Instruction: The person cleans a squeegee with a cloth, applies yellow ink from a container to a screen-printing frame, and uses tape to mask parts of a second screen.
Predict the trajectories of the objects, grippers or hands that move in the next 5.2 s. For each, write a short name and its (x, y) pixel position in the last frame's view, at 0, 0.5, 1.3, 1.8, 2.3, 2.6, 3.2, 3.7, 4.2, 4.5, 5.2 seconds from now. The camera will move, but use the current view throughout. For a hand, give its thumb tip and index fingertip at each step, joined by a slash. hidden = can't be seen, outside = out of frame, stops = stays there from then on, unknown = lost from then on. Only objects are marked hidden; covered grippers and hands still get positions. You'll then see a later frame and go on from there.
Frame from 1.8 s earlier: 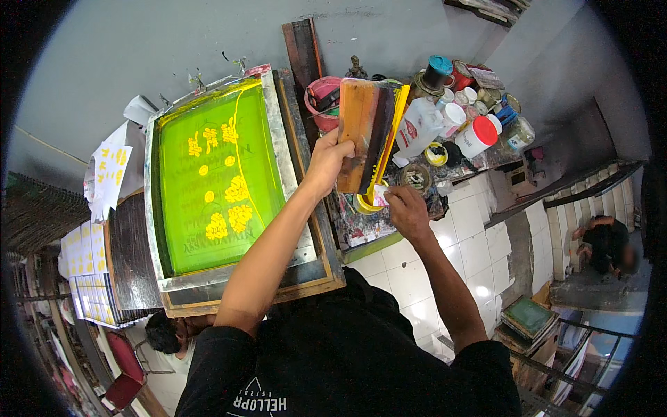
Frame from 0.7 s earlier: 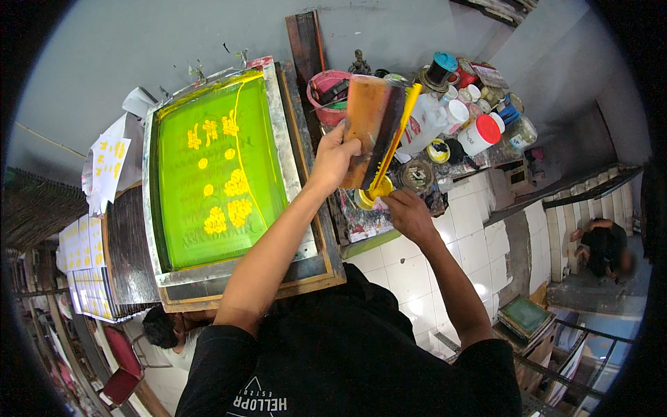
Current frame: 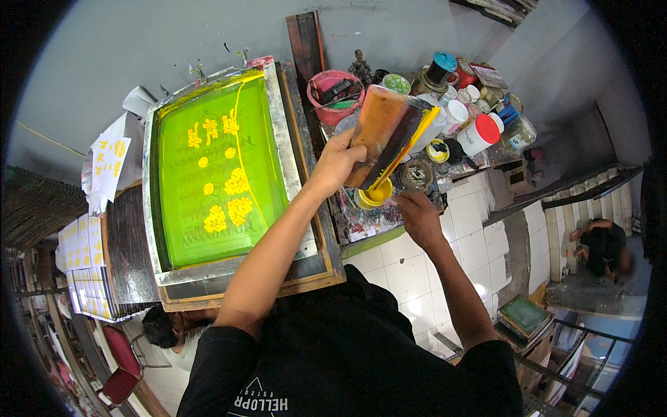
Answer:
wooden squeegee with yellow-inked blade: (390, 138) (380, 136) (379, 137) (376, 135) (368, 129) (367, 130) (394, 143) (383, 160) (349, 222) stops
small pink and white scraper card: (394, 199) (433, 132) (409, 150) (387, 181) (378, 193) (378, 198) (379, 206) (396, 192) (395, 212) (378, 215) (382, 184)
left hand: (365, 152)/(376, 134) (360, 151)/(371, 136) (356, 155)/(369, 139) (355, 152)/(367, 134) (350, 146)/(359, 129) (350, 146)/(359, 132) (367, 159)/(378, 137) (356, 175)/(369, 160) (340, 206)/(350, 201) (342, 211)/(352, 203) (341, 212)/(351, 202)
right hand: (402, 212)/(395, 200) (448, 148)/(448, 139) (421, 165)/(420, 156) (396, 190)/(395, 186) (386, 202)/(386, 198) (387, 206)/(386, 199) (392, 211)/(389, 207) (404, 198)/(406, 193) (407, 219)/(405, 210) (395, 223)/(391, 215) (393, 188)/(392, 187)

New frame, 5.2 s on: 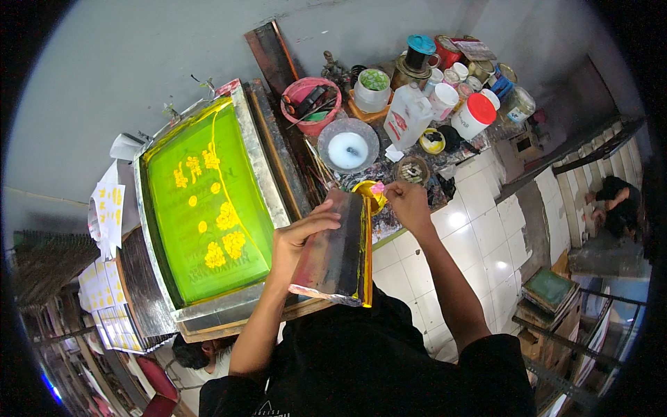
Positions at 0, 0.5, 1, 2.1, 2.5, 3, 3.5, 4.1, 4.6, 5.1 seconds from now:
wooden squeegee with yellow-inked blade: (338, 248) (340, 246) (311, 248) (329, 244) (337, 246) (340, 253) (339, 256) (339, 247) (296, 237) (286, 184)
small pink and white scraper card: (376, 190) (392, 190) (380, 186) (381, 220) (384, 247) (384, 222) (380, 199) (382, 184) (386, 180) (395, 179)
left hand: (330, 234)/(338, 224) (329, 232)/(338, 220) (312, 238)/(317, 221) (323, 227)/(332, 217) (329, 232)/(337, 218) (335, 239)/(341, 226) (337, 243)/(339, 229) (328, 232)/(337, 219) (302, 229)/(309, 213) (294, 210)/(288, 193)
right hand: (387, 192)/(387, 191) (391, 189)/(397, 186) (387, 190)/(384, 185) (394, 226)/(394, 220) (394, 246)/(390, 242) (397, 221)/(392, 217) (392, 197)/(386, 192) (388, 186)/(393, 185) (392, 185)/(392, 184) (400, 186)/(398, 183)

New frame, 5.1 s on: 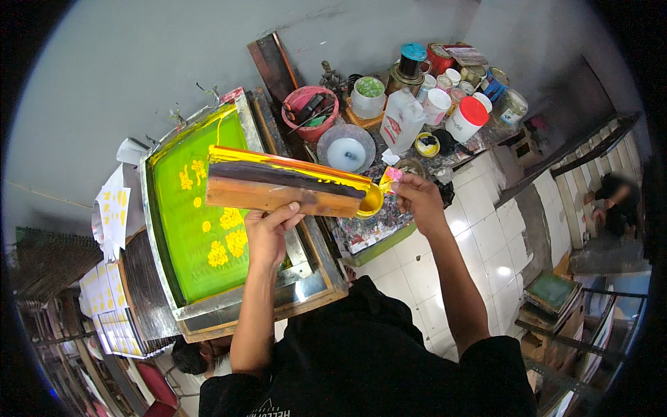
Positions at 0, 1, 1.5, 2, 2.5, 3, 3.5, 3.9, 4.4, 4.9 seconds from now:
wooden squeegee with yellow-inked blade: (287, 183) (278, 195) (309, 219) (300, 214) (294, 216) (306, 222) (310, 226) (309, 233) (315, 175) (338, 178)
small pink and white scraper card: (391, 179) (375, 180) (368, 179) (377, 178) (375, 172) (371, 176) (362, 184) (354, 193) (372, 199) (378, 218)
left hand: (294, 207)/(289, 192) (291, 214)/(285, 200) (333, 233)/(327, 219) (325, 231)/(320, 218) (320, 231)/(314, 220) (328, 233)/(324, 220) (329, 232)/(327, 219) (330, 236)/(329, 219) (324, 206)/(321, 192) (338, 206)/(337, 186)
right hand: (395, 186)/(393, 183) (379, 186)/(380, 185) (376, 182)/(375, 178) (381, 182)/(376, 178) (381, 175)/(377, 172) (377, 177)/(374, 175) (368, 188)/(364, 186) (362, 196)/(358, 194) (383, 204)/(378, 199) (393, 222)/(385, 216)

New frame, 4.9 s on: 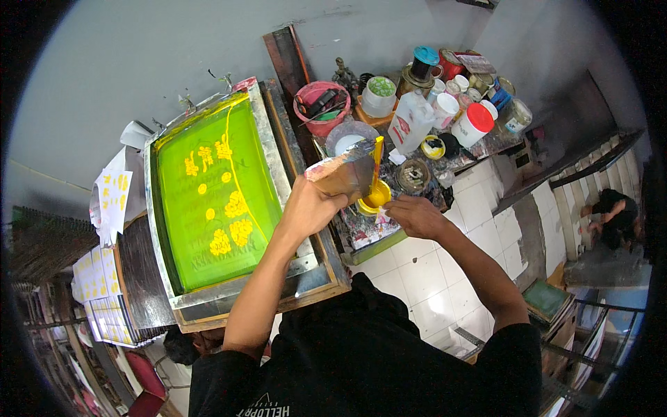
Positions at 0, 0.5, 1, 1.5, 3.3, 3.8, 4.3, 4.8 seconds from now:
wooden squeegee with yellow-inked blade: (349, 172) (308, 193) (314, 198) (317, 195) (353, 169) (357, 171) (342, 154) (357, 157)
small pink and white scraper card: (382, 215) (394, 193) (356, 185) (343, 207) (432, 149) (410, 137) (395, 187) (377, 211)
left hand: (348, 199)/(347, 179) (325, 208)/(319, 196) (332, 204)/(326, 193) (329, 198)/(329, 186) (339, 195)/(345, 175) (340, 197)/(347, 175) (333, 185)/(335, 172) (341, 186)/(340, 175)
right hand: (397, 220)/(390, 213) (402, 195)/(399, 193) (365, 182)/(362, 185) (351, 201)/(354, 204) (444, 150)/(438, 139) (432, 140)/(421, 140) (402, 189)/(399, 186) (391, 218)/(385, 212)

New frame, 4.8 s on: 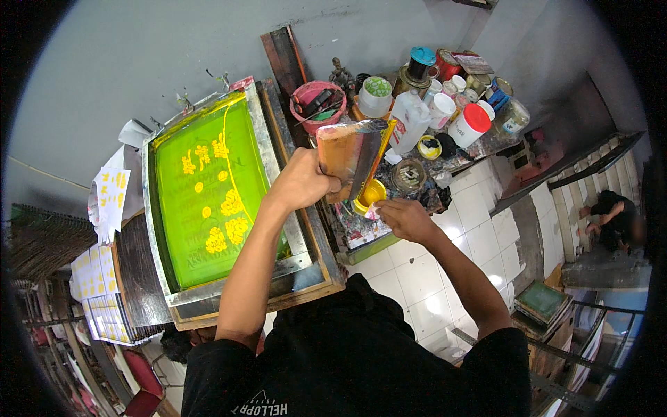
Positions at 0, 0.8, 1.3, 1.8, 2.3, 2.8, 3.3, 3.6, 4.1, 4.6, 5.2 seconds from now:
wooden squeegee with yellow-inked blade: (352, 156) (182, 78) (200, 133) (207, 127) (205, 120) (201, 119) (199, 112) (202, 135) (215, 214) (232, 273) (232, 253)
small pink and white scraper card: (373, 211) (416, 185) (383, 207) (379, 216) (370, 211) (365, 211) (362, 207) (356, 199) (356, 197) (367, 193) (400, 210)
left hand: (336, 184)/(335, 174) (198, 117)/(193, 102) (206, 135)/(209, 125) (214, 130)/(218, 120) (214, 116)/(207, 111) (216, 118)/(205, 112) (221, 108)/(203, 112) (224, 136)/(206, 136) (243, 216)/(220, 216) (263, 273)/(236, 276) (256, 249)/(234, 251)
right hand: (387, 218)/(380, 211) (422, 185)/(420, 184) (389, 208)/(388, 209) (386, 216)/(384, 218) (378, 211)/(375, 211) (373, 213)/(371, 212) (369, 208)/(368, 207) (363, 200)/(363, 199) (363, 199)/(363, 195) (375, 195)/(373, 191) (407, 213)/(406, 208)

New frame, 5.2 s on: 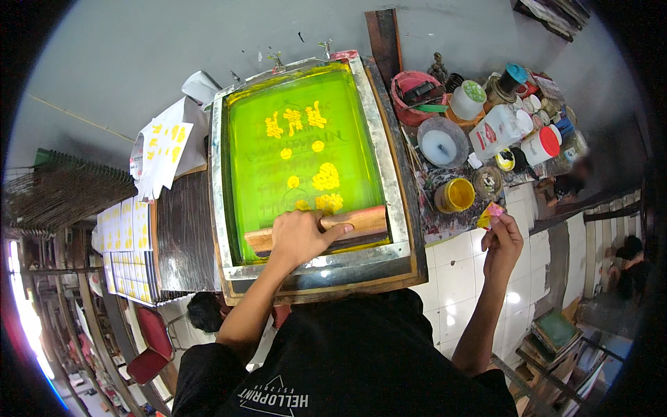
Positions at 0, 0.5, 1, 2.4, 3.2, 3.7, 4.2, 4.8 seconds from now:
wooden squeegee with yellow-inked blade: (317, 230) (313, 228) (347, 191) (430, 224) (427, 229) (430, 227) (432, 233) (425, 229)
small pink and white scraper card: (490, 215) (494, 236) (491, 242) (466, 195) (484, 192) (475, 218) (467, 209) (468, 189)
left hand: (348, 230)/(317, 228) (337, 222)/(308, 224) (352, 163)/(346, 170) (440, 199)/(435, 200) (437, 201)/(432, 203) (444, 197)/(436, 197) (447, 200)/(439, 198) (438, 199)/(429, 197)
right hand: (496, 219)/(494, 214) (502, 238)/(499, 235) (497, 248)/(495, 239) (475, 195)/(472, 190) (489, 192)/(491, 191) (484, 217)/(481, 209) (476, 213)/(474, 203) (472, 197)/(473, 193)

